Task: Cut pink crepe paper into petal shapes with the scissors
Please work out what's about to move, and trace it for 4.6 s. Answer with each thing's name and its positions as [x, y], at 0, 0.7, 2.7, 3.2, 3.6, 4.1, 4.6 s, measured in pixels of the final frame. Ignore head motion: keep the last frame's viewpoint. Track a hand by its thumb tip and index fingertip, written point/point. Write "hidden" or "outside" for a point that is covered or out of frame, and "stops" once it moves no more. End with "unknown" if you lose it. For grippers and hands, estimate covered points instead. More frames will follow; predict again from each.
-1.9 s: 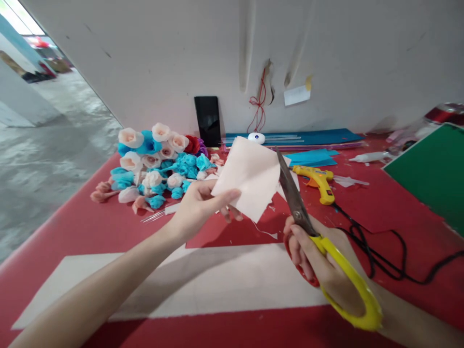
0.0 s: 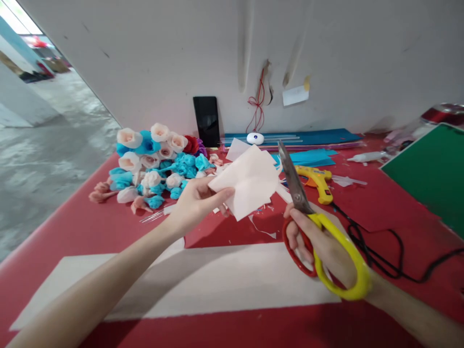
scissors with yellow and red handles: [307, 213] [302, 207] hidden [294, 240] [294, 239] [296, 241] [299, 242]
pale pink crepe paper piece: [246, 182] [266, 232] [244, 198] [245, 199] [247, 201] [248, 202] [245, 199]
left hand: [234, 191]/[230, 202] [247, 237]/[255, 243] [245, 202]/[235, 224] [247, 204]/[226, 231] [247, 207]/[219, 234] [252, 207]/[234, 233] [248, 203]/[239, 229]
right hand: [289, 210]/[288, 229] [282, 214]/[299, 231] unknown

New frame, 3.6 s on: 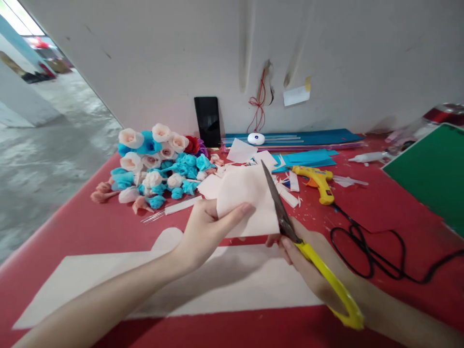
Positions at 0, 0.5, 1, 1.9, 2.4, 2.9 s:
pale pink crepe paper piece: [248, 201] [250, 202] [247, 200] [237, 187] [239, 192] [241, 202]
left hand: [248, 207]/[220, 234] [254, 207]/[236, 234] [249, 203]/[241, 230] [235, 191]/[220, 208] [239, 197]/[218, 217] [241, 206]/[212, 221]
right hand: [280, 241]/[272, 242] [280, 236]/[278, 249] [281, 235]/[281, 248] unknown

